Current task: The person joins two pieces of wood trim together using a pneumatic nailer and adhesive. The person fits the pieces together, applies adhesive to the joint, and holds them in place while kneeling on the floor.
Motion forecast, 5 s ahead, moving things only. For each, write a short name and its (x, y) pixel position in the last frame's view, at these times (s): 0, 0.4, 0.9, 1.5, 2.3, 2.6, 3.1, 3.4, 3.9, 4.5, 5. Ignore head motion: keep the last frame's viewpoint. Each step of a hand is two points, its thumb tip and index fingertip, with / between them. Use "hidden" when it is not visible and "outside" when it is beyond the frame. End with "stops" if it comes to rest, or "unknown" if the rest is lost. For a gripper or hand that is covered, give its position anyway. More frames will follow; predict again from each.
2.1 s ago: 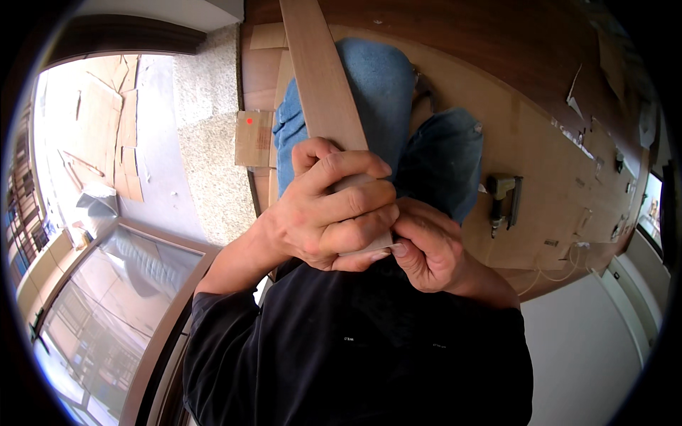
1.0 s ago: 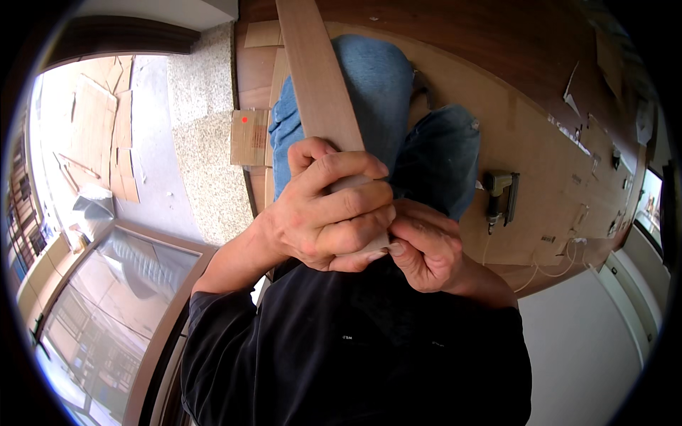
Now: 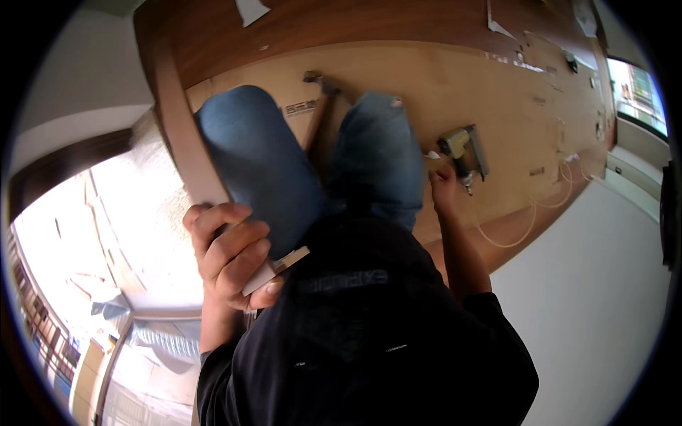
L-shaped wood trim assembly: (188, 149) (188, 162) (191, 159) (188, 169) stops
small white glue bottle: (433, 155) (434, 156) (242, 282) (204, 314) (235, 308) (239, 310) (246, 305) (251, 301) (256, 301) (263, 295) (294, 262)
right hand: (435, 171)/(444, 165) (430, 148)/(436, 145) (379, 259)/(358, 201) (340, 276)/(328, 233) (332, 286)/(323, 258) (332, 289)/(320, 260) (333, 289)/(324, 259) (331, 287)/(322, 258) (328, 287)/(321, 257) (327, 285)/(320, 253) (366, 252)/(367, 212)

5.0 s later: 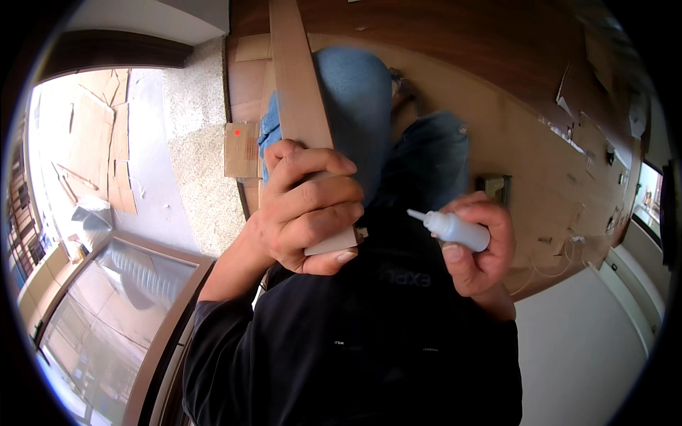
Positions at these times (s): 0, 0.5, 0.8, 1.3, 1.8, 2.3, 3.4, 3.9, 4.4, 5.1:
L-shaped wood trim assembly: (300, 104) (312, 85) (309, 88) (302, 100) (301, 95) (308, 87) (286, 77) (305, 59) (307, 59) (313, 56)
small white glue bottle: (456, 230) (511, 163) (475, 170) (471, 173) stops
left hand: (357, 253)/(356, 212) (354, 250)/(347, 210) (358, 242)/(353, 201) (377, 236)/(375, 200) (376, 237)/(376, 198) (373, 237)/(374, 200) (382, 219)/(383, 185) (381, 211)/(382, 174) (354, 204)/(343, 167) (343, 196)/(335, 158)
right hand: (441, 248)/(458, 212) (507, 167)/(512, 161) (470, 169)/(476, 168) (462, 169)/(470, 168) (457, 173)/(468, 169) (460, 190)/(467, 185) (439, 135)/(453, 117) (435, 137)/(451, 121) (431, 136)/(445, 120) (432, 135)/(445, 119)

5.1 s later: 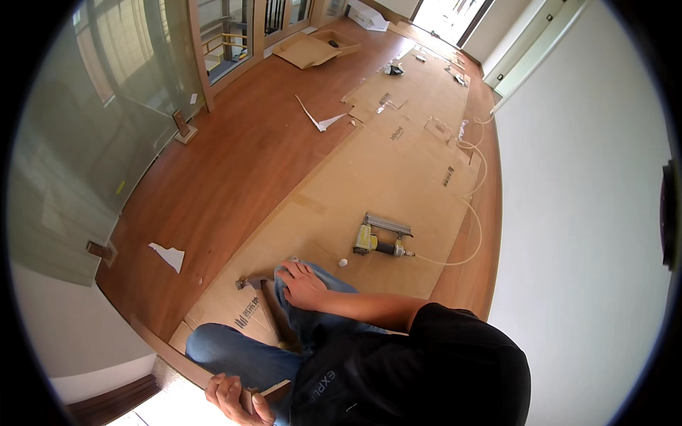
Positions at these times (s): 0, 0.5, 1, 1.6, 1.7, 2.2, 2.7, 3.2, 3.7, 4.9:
L-shaped wood trim assembly: (181, 363) (181, 365) (182, 372) (193, 378) (192, 376) (191, 378) (194, 375) (195, 376) (196, 377) (190, 371)
left hand: (255, 393)/(237, 383) (255, 393)/(236, 383) (260, 393)/(241, 384) (270, 388)/(249, 380) (270, 387)/(248, 378) (268, 387)/(246, 378) (275, 386)/(243, 378) (273, 392)/(249, 383) (273, 398)/(248, 388) (268, 403)/(245, 399)
right hand: (288, 289)/(280, 273) (288, 289)/(279, 273) (288, 287)/(280, 271) (292, 281)/(283, 265) (292, 281)/(283, 265) (274, 349)/(265, 344) (272, 382)/(264, 373) (272, 389)/(265, 382) (272, 394)/(265, 390) (352, 242)/(347, 237)

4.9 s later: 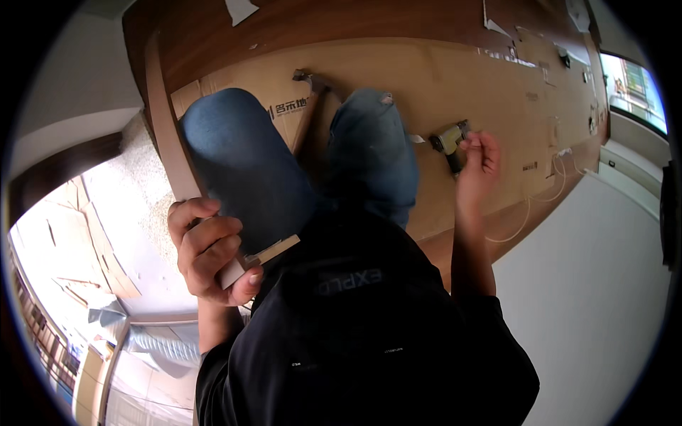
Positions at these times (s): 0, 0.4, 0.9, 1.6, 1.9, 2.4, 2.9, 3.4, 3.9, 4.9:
L-shaped wood trim assembly: (174, 151) (187, 116) (179, 108) (159, 160) stops
small white glue bottle: (417, 138) (423, 145) (452, 115) (223, 216) (216, 216) (213, 215) stops
left hand: (267, 266)/(234, 242) (238, 282)/(206, 228) (202, 241)/(191, 191) (143, 248)/(151, 212) (144, 245)/(151, 212) (142, 242)/(152, 210) stops
right hand: (471, 144)/(472, 135) (415, 145)/(426, 137) (445, 113)/(448, 110) (214, 251)/(192, 200) (209, 242)/(179, 201) (206, 235)/(169, 207) (201, 233)/(166, 204) (201, 233)/(168, 201) (197, 233)/(164, 206) (195, 233)/(163, 203)

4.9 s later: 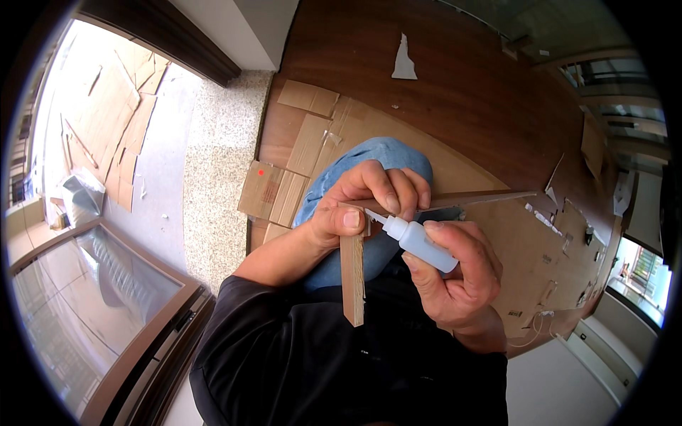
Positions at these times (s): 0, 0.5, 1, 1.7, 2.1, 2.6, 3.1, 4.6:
L-shaped wood trim assembly: (443, 199) (445, 199) (446, 199) (469, 196) (464, 194) (444, 192) (444, 193) (438, 192)
small white glue bottle: (422, 244) (421, 245) (420, 255) (399, 239) (403, 236) (399, 234) (407, 242) (425, 250)
right hand: (407, 249)/(430, 223) (407, 248)/(430, 223) (411, 260)/(439, 234) (387, 250)/(407, 225) (385, 250)/(407, 226) (382, 248)/(405, 221) (389, 256)/(414, 228) (412, 265)/(433, 228)

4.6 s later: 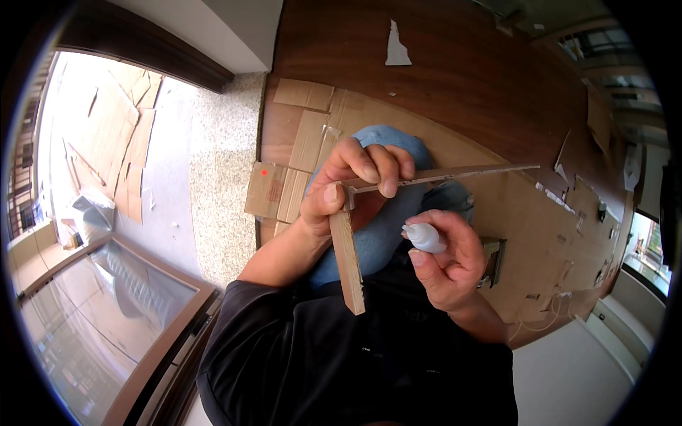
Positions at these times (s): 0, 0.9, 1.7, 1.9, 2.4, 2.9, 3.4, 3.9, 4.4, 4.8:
L-shaped wood trim assembly: (429, 176) (450, 171) (452, 138) (453, 142) (443, 138) (442, 136) (447, 143) (442, 140) (444, 142) (424, 138)
small white glue bottle: (425, 237) (461, 232) hidden hidden hidden hidden hidden hidden hidden hidden
left hand: (320, 193)/(369, 180) (322, 199)/(366, 179) (437, 260)/(449, 226) (440, 268)/(451, 236) (445, 269)/(449, 239) (446, 268)/(449, 236) (443, 273)/(451, 241) (443, 270)/(448, 245) (422, 247)/(432, 213) (339, 167)/(377, 137)
right hand: (414, 254)/(432, 215) (457, 231)/(464, 230) (468, 263)/(481, 261) (495, 255)/(504, 249) (429, 267)/(438, 242) (429, 265)/(436, 241) (429, 270)/(438, 246) (427, 267)/(435, 246) (440, 254)/(447, 234) (470, 200)/(477, 190)

